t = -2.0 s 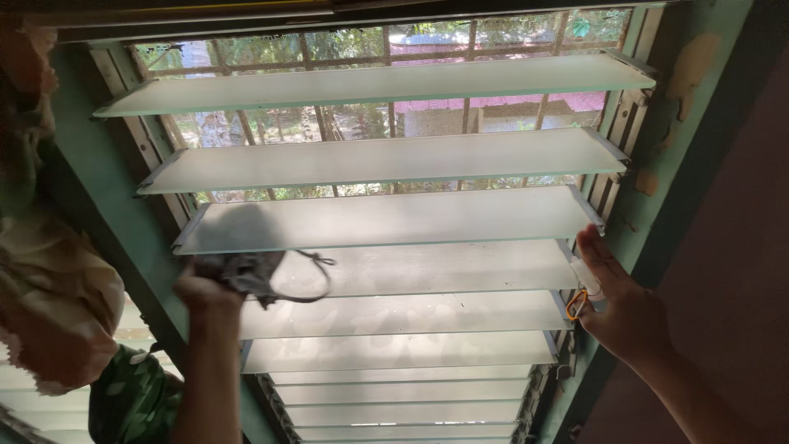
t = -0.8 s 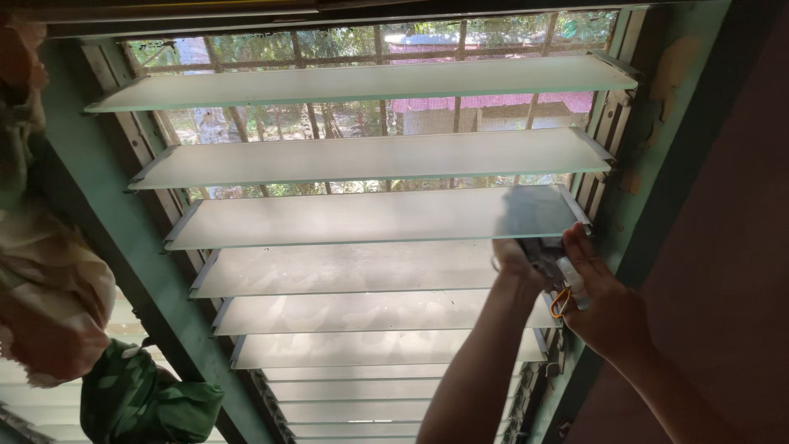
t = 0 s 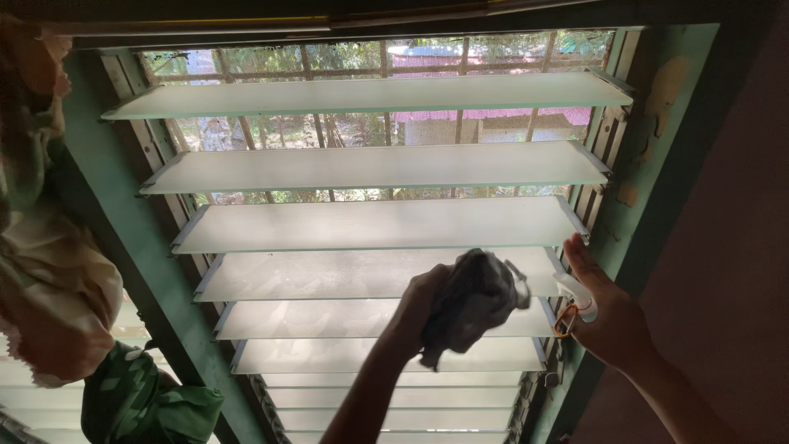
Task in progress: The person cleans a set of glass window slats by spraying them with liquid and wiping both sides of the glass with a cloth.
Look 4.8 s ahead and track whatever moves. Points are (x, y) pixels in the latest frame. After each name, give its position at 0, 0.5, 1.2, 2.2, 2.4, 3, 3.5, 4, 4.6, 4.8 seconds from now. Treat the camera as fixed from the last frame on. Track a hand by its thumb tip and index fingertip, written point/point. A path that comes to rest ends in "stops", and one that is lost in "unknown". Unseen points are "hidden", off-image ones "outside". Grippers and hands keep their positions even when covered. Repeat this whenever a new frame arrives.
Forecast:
grey cloth: (472, 300) (532, 210) (434, 203) (175, 242) (178, 404) (224, 368) (186, 354) (197, 362) (219, 382) (228, 381)
small spray bottle with orange clip: (577, 300) (570, 294) (574, 297) (578, 294) (576, 295) (422, 336) (265, 309) (327, 314) (473, 329) (520, 335)
left hand: (443, 265)/(474, 280) (557, 232)/(561, 216) (466, 205)/(463, 209) (197, 255)/(194, 258) (196, 350)/(194, 343) (252, 350)/(210, 297) (236, 342)/(195, 285) (233, 349)/(196, 289) (243, 355)/(202, 291) (248, 353)/(206, 292)
right hand: (567, 314)/(569, 237) (566, 316)/(566, 245) (567, 313)/(563, 236) (572, 307)/(569, 235) (568, 309)/(568, 236) (401, 336)/(396, 310) (251, 323)/(267, 307) (307, 330)/(321, 302) (449, 341)/(469, 311) (493, 344)/(510, 312)

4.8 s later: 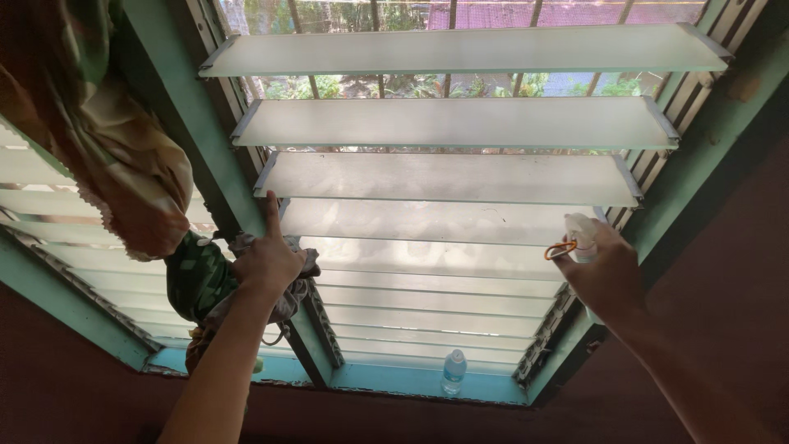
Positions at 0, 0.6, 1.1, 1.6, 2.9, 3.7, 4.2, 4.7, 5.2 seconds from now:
grey cloth: (290, 274) (510, 208) (584, 188) (583, 189) (281, 172) (319, 179) (539, 184) (585, 171) (403, 147)
small spray bottle with orange clip: (583, 243) (630, 247) (640, 251) (638, 251) (652, 253) stops
left hand: (307, 251)/(265, 190) (524, 208)/(501, 171) (657, 183)/(646, 154) (636, 193)/(638, 162) (314, 171)/(314, 163) (350, 180)/(342, 161) (568, 210)/(559, 174) (617, 185)/(618, 169) (424, 161)/(416, 163)
right hand: (553, 251)/(575, 221) (605, 249)/(623, 201) (610, 254)/(621, 215) (615, 260)/(627, 218) (631, 261)/(633, 210) stops

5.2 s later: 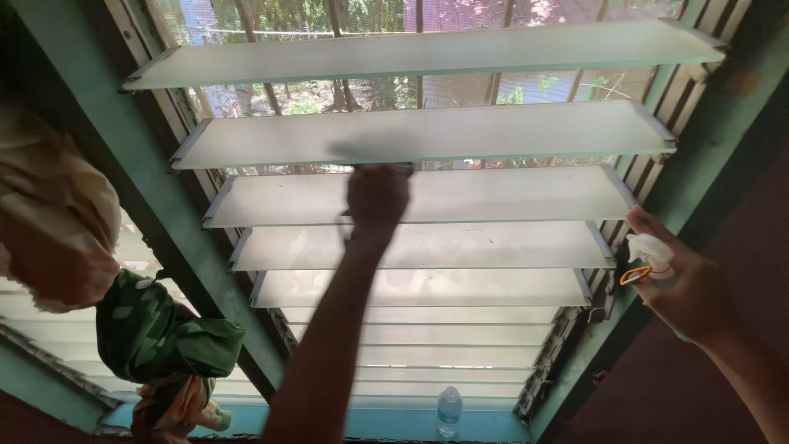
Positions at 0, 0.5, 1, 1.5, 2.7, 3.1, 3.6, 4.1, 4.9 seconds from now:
grey cloth: (374, 158) (216, 180) (344, 178) (563, 173) (227, 187) (197, 267) (208, 185) (269, 173) (292, 278)
left hand: (397, 173)/(389, 175) (258, 184)/(249, 165) (379, 183)/(372, 175) (617, 200)/(602, 173) (262, 200)/(253, 178) (233, 237)/(220, 218) (252, 195)/(240, 172) (305, 172)/(289, 171) (255, 258)/(284, 244)

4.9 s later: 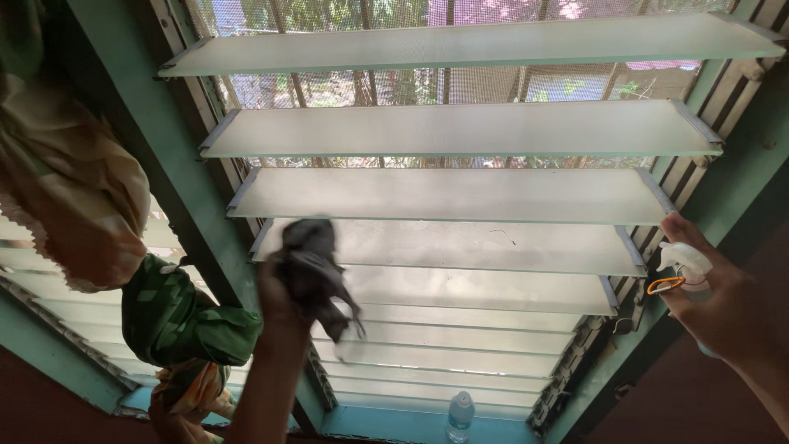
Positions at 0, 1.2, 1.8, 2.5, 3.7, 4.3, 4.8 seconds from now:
grey cloth: (313, 271) (518, 222) (625, 231) (355, 219) (599, 286) (626, 191) (435, 173)
left hand: (279, 249)/(307, 237) (495, 200)/(521, 197) (600, 197)/(627, 196) (331, 199)/(347, 196) (577, 242)/(607, 245) (660, 220)/(666, 188) (441, 186)/(440, 188)

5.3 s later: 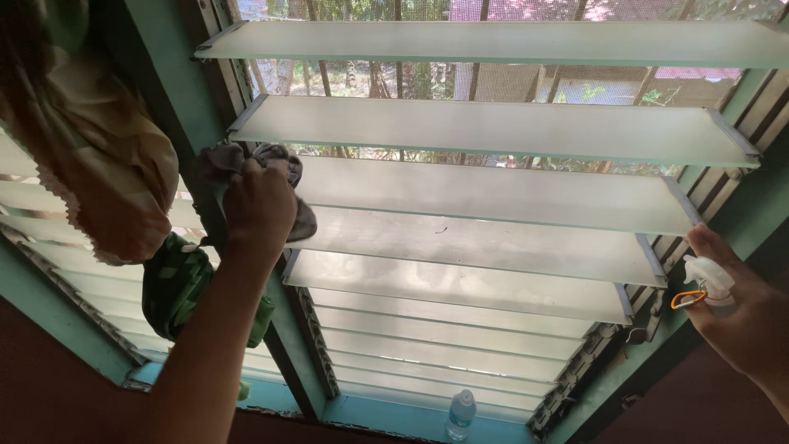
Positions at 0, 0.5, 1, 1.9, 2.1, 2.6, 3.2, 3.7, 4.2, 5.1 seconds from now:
grey cloth: (265, 175) (271, 376) (451, 342) (534, 309) (533, 336) (439, 329) (463, 328) (492, 317) (520, 316) (495, 339)
small spray bottle with orange clip: (711, 285) (717, 283) (529, 344) (617, 236) (617, 232) (578, 364) (603, 317) (661, 295) (583, 235) (541, 414)
left hand: (281, 178)/(279, 173) (299, 356)/(285, 333) (436, 285)/(443, 271) (492, 346)/(457, 315) (480, 315)/(468, 342) (425, 295)/(440, 288) (394, 304)/(386, 289) (391, 305)/(395, 277) (509, 229)/(497, 185) (506, 342)/(486, 329)
right hand: (686, 292)/(700, 230) (688, 289)/(710, 224) (486, 349)/(481, 300) (601, 250)/(566, 244) (601, 245)/(578, 245) (546, 335)/(541, 334) (572, 304)/(567, 307) (631, 263)/(617, 252) (562, 245)/(546, 240) (533, 342)/(508, 350)

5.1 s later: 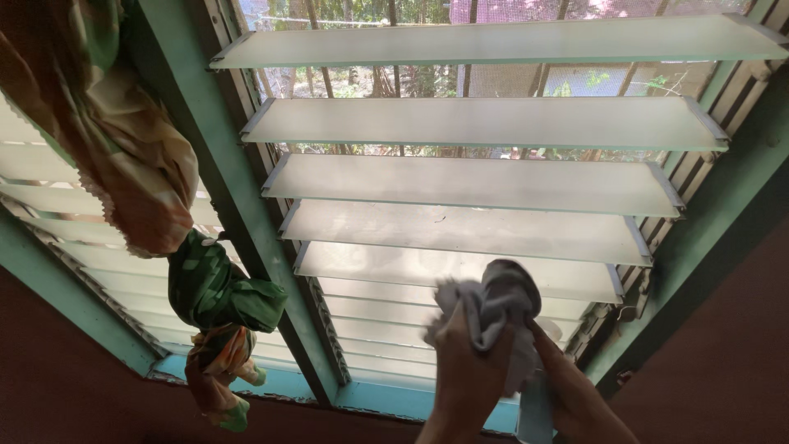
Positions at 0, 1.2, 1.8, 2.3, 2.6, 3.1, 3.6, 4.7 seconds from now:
grey cloth: (491, 318) (409, 384) (365, 352) (329, 230) (336, 226) (334, 205) (352, 206) (483, 211)
small spray bottle with orange clip: (538, 388) (648, 312) (469, 308) (550, 293) (649, 296) (644, 291) (645, 295) (656, 299)
left hand: (501, 320)/(483, 309) (400, 367)/(401, 372) (386, 350)/(351, 333) (317, 248)/(317, 220) (338, 233)/(326, 214) (350, 214)/(320, 201) (368, 218)/(354, 203) (497, 233)/(496, 207)
right hand: (529, 321)/(506, 331) (610, 274)/(619, 277) (425, 299)/(435, 292) (518, 293)/(525, 267) (618, 297)/(630, 255) (623, 301)/(631, 248) (630, 309)/(626, 249) (640, 305)/(646, 248)

